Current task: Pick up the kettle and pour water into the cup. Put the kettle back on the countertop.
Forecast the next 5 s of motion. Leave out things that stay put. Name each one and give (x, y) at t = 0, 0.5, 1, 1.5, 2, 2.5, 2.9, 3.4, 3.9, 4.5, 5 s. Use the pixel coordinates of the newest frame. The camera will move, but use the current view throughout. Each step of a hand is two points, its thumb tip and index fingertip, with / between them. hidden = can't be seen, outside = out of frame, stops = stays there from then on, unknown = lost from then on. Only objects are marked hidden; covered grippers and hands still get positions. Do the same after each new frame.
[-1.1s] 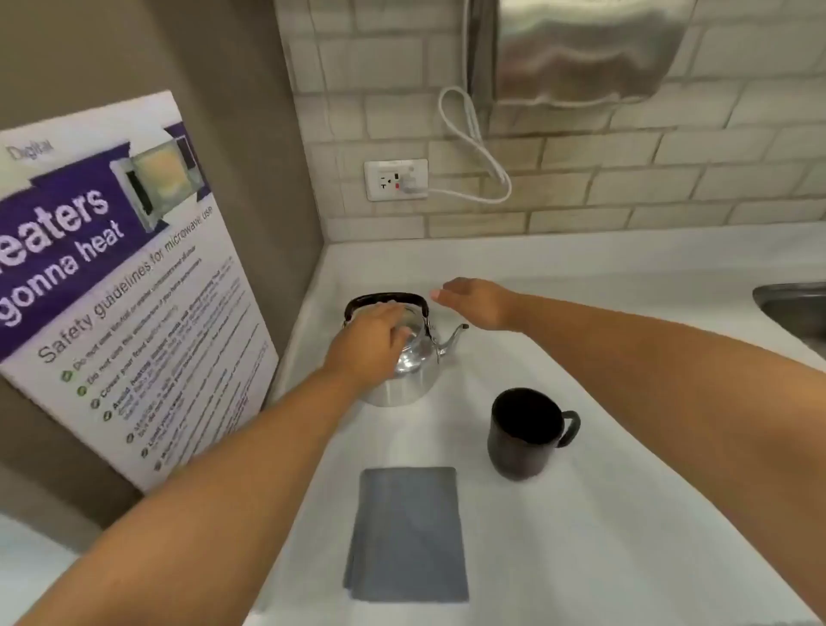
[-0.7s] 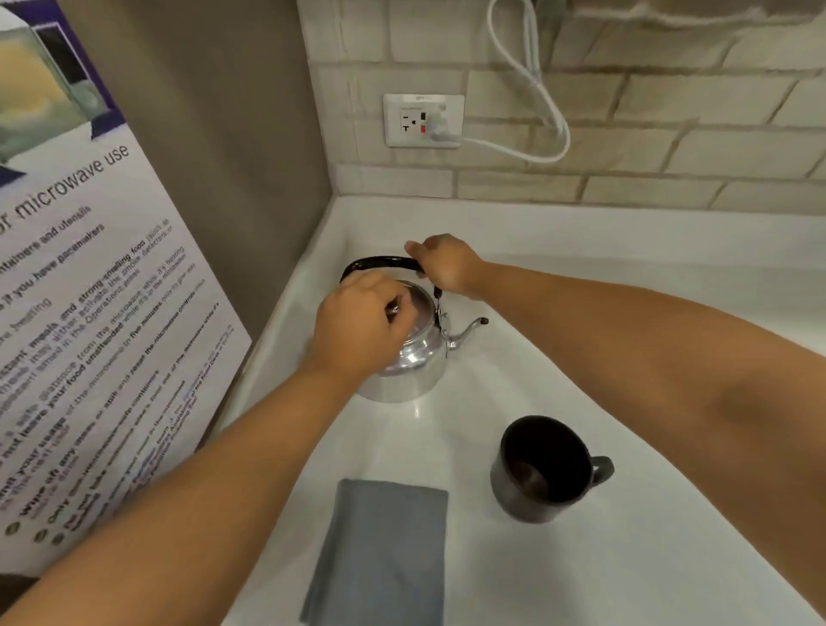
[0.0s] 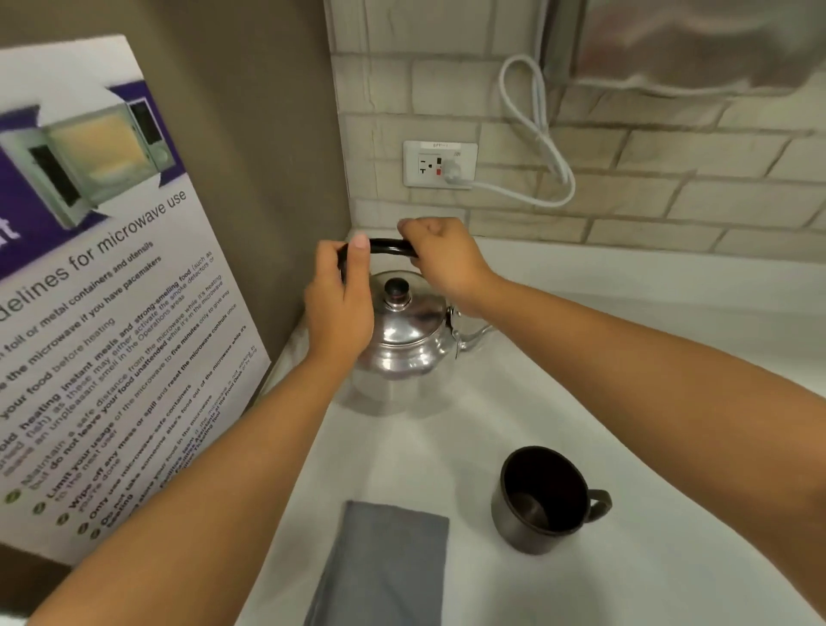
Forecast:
silver kettle with black handle: (400, 336) (390, 396) (390, 443) (402, 435) (404, 412) (392, 378) (403, 362) (405, 390) (398, 417) (397, 367) (396, 361)
left hand: (362, 238)/(366, 264) (347, 268)/(329, 333) (373, 299)/(355, 368) (453, 293)/(403, 340) (518, 277)/(456, 317) (573, 278)/(501, 307) (612, 280)/(530, 295) (561, 282)/(492, 314) (428, 274)/(389, 328) (347, 238)/(336, 293) (361, 261)/(356, 304)
right hand: (404, 223)/(427, 248) (555, 328)/(539, 362) (576, 429)/(594, 488) (575, 426)/(596, 481) (575, 426)/(597, 485) (576, 430)/(599, 484) (575, 430)/(597, 483) (576, 430)/(599, 486) (576, 428)/(597, 487) (537, 295)/(528, 339) (425, 287)/(439, 300)

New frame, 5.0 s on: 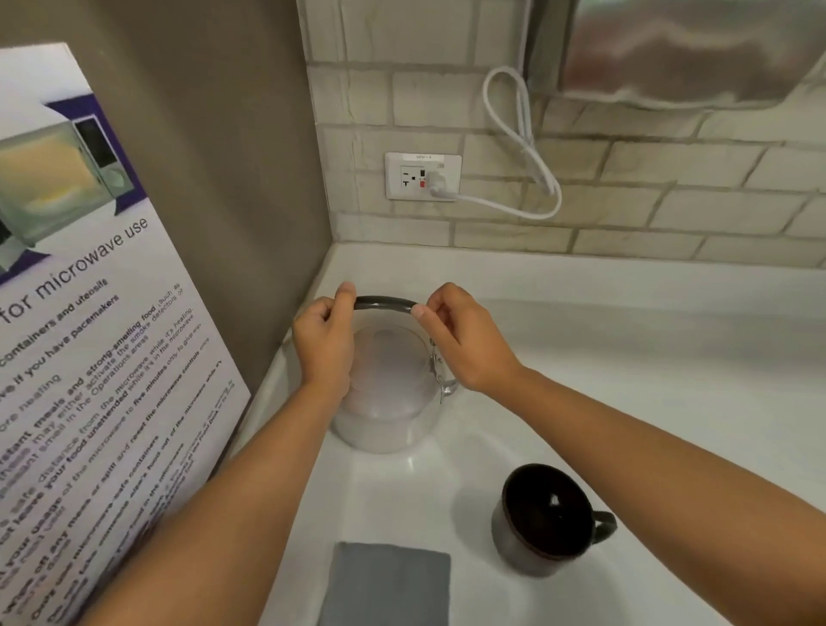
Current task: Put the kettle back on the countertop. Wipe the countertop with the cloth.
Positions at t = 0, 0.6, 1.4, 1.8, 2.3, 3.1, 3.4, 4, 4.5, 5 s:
folded gray cloth: (387, 596) (387, 596) (387, 596) (389, 621) (422, 484) outside outside (612, 470) (640, 598) outside
left hand: (347, 281)/(342, 326) (356, 274)/(344, 321) (385, 300)/(356, 303) (441, 587)/(424, 562) (463, 496)/(454, 447) outside outside (464, 564)/(446, 502) stops
right hand: (417, 307)/(430, 320) (415, 293)/(429, 319) (452, 299)/(459, 322) (607, 510)/(591, 495) outside/(620, 543) outside/(627, 556) outside/(624, 622) (597, 489)/(591, 438) outside/(618, 552) outside/(638, 622)

